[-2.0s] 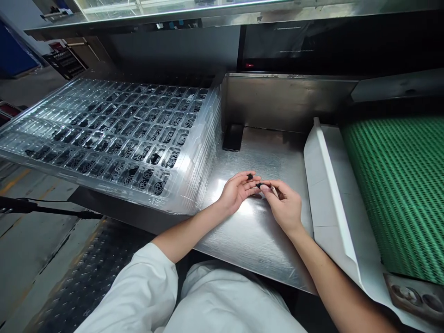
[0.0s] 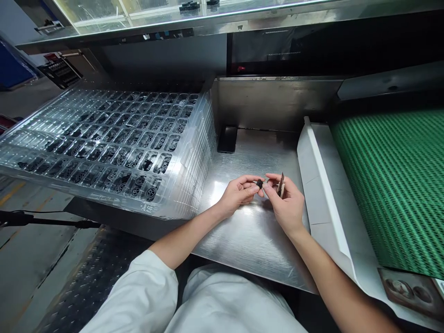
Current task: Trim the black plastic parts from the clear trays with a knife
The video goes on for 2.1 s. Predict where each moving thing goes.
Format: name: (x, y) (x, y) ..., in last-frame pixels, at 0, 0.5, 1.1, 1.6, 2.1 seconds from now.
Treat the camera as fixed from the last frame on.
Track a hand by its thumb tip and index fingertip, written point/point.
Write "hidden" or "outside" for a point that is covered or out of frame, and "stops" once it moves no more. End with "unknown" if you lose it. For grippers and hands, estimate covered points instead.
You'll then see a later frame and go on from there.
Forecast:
metal utility knife: (281, 186) (270, 191) (272, 190) (272, 190) (275, 187)
right hand: (266, 184)/(266, 177) (264, 187)/(261, 194) (264, 185)/(264, 194) (264, 185)/(265, 193) (267, 184)/(264, 186)

